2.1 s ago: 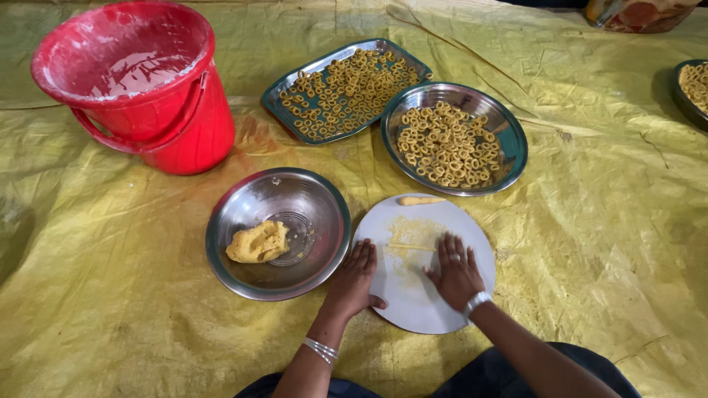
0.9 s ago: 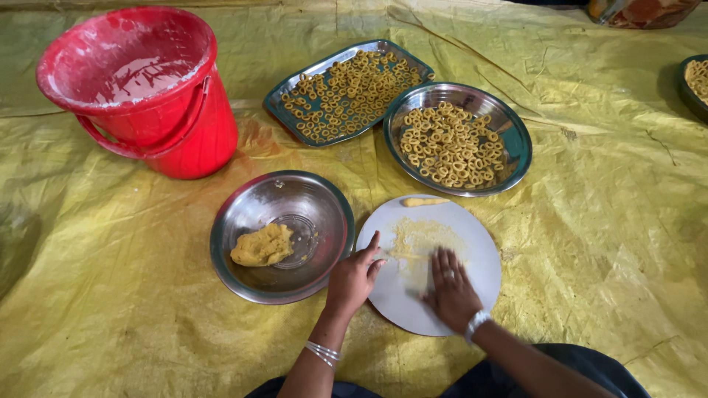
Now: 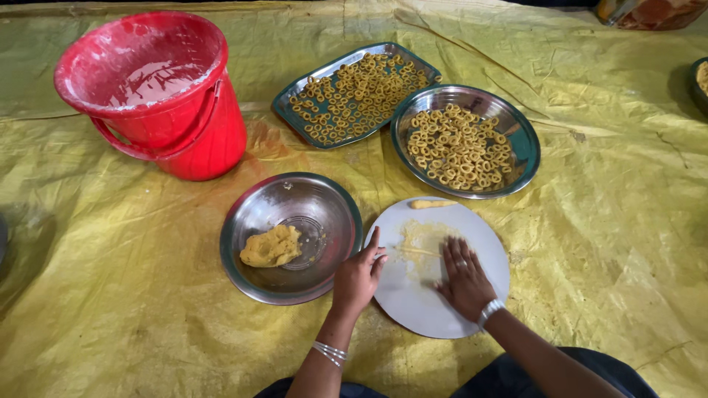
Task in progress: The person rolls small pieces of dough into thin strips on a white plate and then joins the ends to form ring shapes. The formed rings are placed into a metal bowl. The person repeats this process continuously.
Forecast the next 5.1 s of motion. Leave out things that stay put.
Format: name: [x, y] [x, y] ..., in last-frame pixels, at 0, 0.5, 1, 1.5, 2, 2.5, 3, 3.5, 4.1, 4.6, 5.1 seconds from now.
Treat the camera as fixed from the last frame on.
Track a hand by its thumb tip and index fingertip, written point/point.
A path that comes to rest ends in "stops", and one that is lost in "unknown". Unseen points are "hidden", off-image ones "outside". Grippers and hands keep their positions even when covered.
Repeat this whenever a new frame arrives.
thin yellow dough strip: [423, 252] [449, 254] [446, 263] [454, 276] [453, 276] [423, 259] [415, 260] [417, 279] [420, 270] [411, 243] [444, 257]
left hand: [386, 258]/[378, 227] [383, 251]/[372, 223] [381, 249]/[367, 219] [377, 246]/[364, 217] [374, 245]/[361, 218] [376, 248]/[362, 218] [378, 249]/[365, 220] [377, 249]/[365, 217] [377, 247]/[364, 218] stops
right hand: [431, 283]/[447, 241] [393, 267]/[408, 229] [382, 284]/[398, 244] [400, 300]/[416, 252] [382, 255]/[404, 215] [413, 209]/[446, 178] [417, 263]/[442, 223] [418, 289]/[444, 252] [433, 290]/[448, 248] [429, 236]/[450, 201] [383, 279]/[403, 243]

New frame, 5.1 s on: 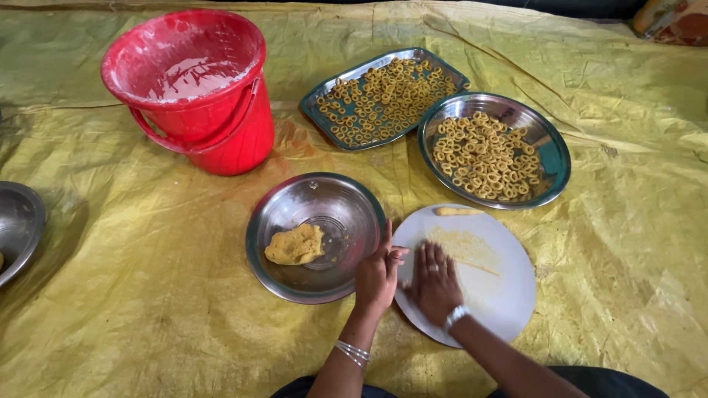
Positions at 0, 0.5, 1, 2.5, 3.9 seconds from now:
thin yellow dough strip: [467, 263] [462, 271] [464, 270] [483, 276] [483, 286]
left hand: [398, 247]/[387, 220] [397, 246]/[385, 220] [393, 244]/[382, 218] [475, 267]/[477, 270] [478, 278]/[471, 283]
right hand: [403, 282]/[425, 247] [399, 300]/[417, 259] [397, 297]/[409, 256] [501, 281]/[499, 274] [498, 281]/[491, 272]

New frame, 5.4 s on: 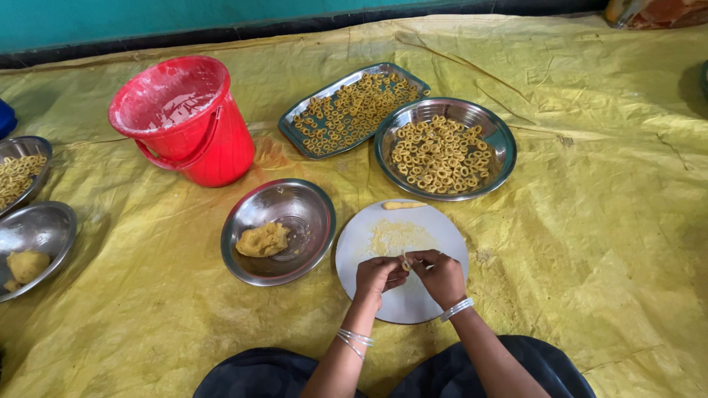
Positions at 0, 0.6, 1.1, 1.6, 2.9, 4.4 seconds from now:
thin yellow dough strip: [406, 263] [404, 263] [401, 278] [396, 278] hidden hidden
short thick dough log: [403, 205] [403, 205] [403, 205] [403, 205] [403, 205] [382, 216]
left hand: [400, 258]/[401, 263] [400, 256]/[398, 243] [401, 270]/[391, 249] [397, 269]/[391, 249] [366, 260]/[369, 255] [339, 256]/[343, 246]
right hand: [410, 261]/[411, 254] [408, 261]/[409, 256] [412, 265]/[404, 258] [418, 269]/[417, 263] [423, 257]/[423, 253] [410, 226]/[413, 227]

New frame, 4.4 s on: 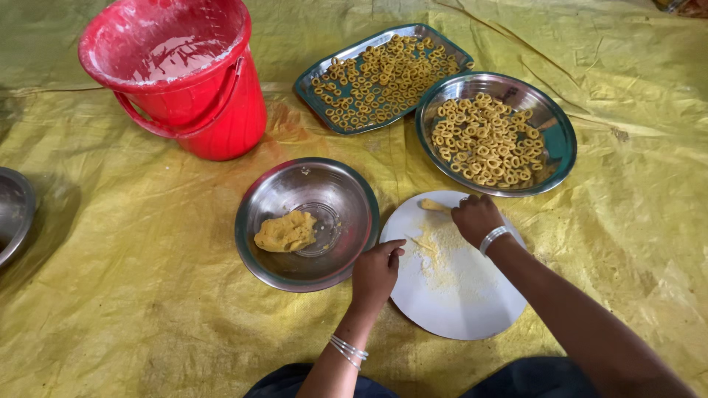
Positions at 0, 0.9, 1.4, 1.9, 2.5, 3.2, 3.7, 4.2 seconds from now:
thin yellow dough strip: hidden [439, 253] [463, 267] hidden hidden hidden hidden hidden
right hand: [464, 218]/[465, 219] [438, 255]/[440, 248] [469, 267]/[465, 266] [444, 260]/[476, 224] [460, 231]/[505, 203] [423, 287]/[452, 245] [432, 302]/[456, 264] [434, 303]/[459, 264]

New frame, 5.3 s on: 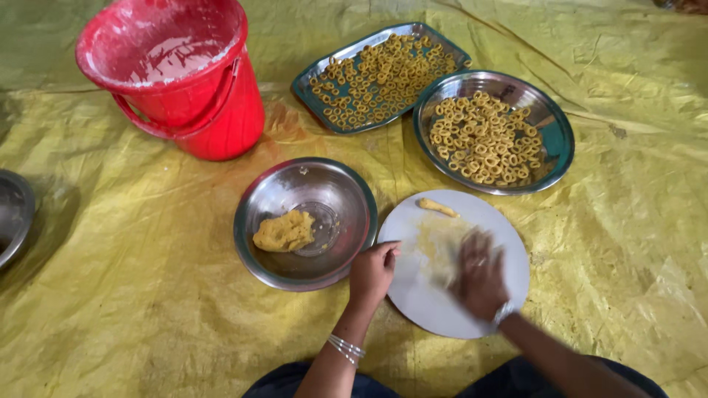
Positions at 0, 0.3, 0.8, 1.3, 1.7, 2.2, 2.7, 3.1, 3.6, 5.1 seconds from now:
thin yellow dough strip: hidden hidden hidden [456, 251] [459, 246] [459, 244] [460, 248] [460, 251] [461, 255] [431, 271]
left hand: [393, 251]/[398, 240] [394, 249]/[400, 240] [392, 251]/[398, 241] [392, 249]/[399, 240] [394, 247]/[399, 239] [393, 250]/[398, 239] [392, 247]/[398, 238] [394, 247]/[400, 238] [395, 248]/[401, 237] [425, 263]/[431, 267]
right hand: [439, 274]/[467, 229] [438, 285]/[460, 243] [452, 248]/[488, 212] [451, 244]/[481, 207] [460, 219]/[495, 188] [452, 222]/[489, 190] [409, 302]/[417, 253] [426, 265]/[452, 227] [458, 220]/[473, 191] [446, 270]/[439, 262]

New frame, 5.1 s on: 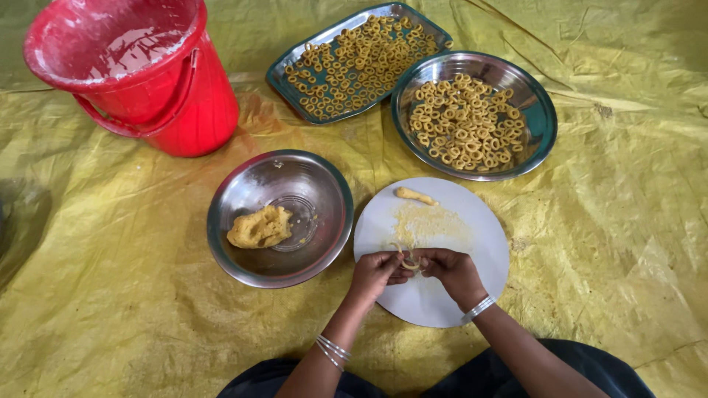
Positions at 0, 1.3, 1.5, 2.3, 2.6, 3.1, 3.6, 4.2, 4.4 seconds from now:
thin yellow dough strip: [409, 262] [411, 269] [413, 272] [416, 276] [415, 269] [398, 255] [393, 263] stops
left hand: [401, 254]/[408, 258] [406, 264]/[410, 269] [409, 270]/[412, 274] [410, 268]/[412, 277] [407, 262]/[410, 271] [407, 272]/[404, 269] [376, 234]/[384, 240] stops
right hand: [423, 261]/[417, 253] [417, 266]/[418, 242] [419, 262]/[412, 255] [431, 255]/[421, 250] [426, 255]/[424, 248] [428, 253]/[404, 263] [413, 301]/[407, 288] [376, 333]/[367, 321] [393, 309]/[394, 297]

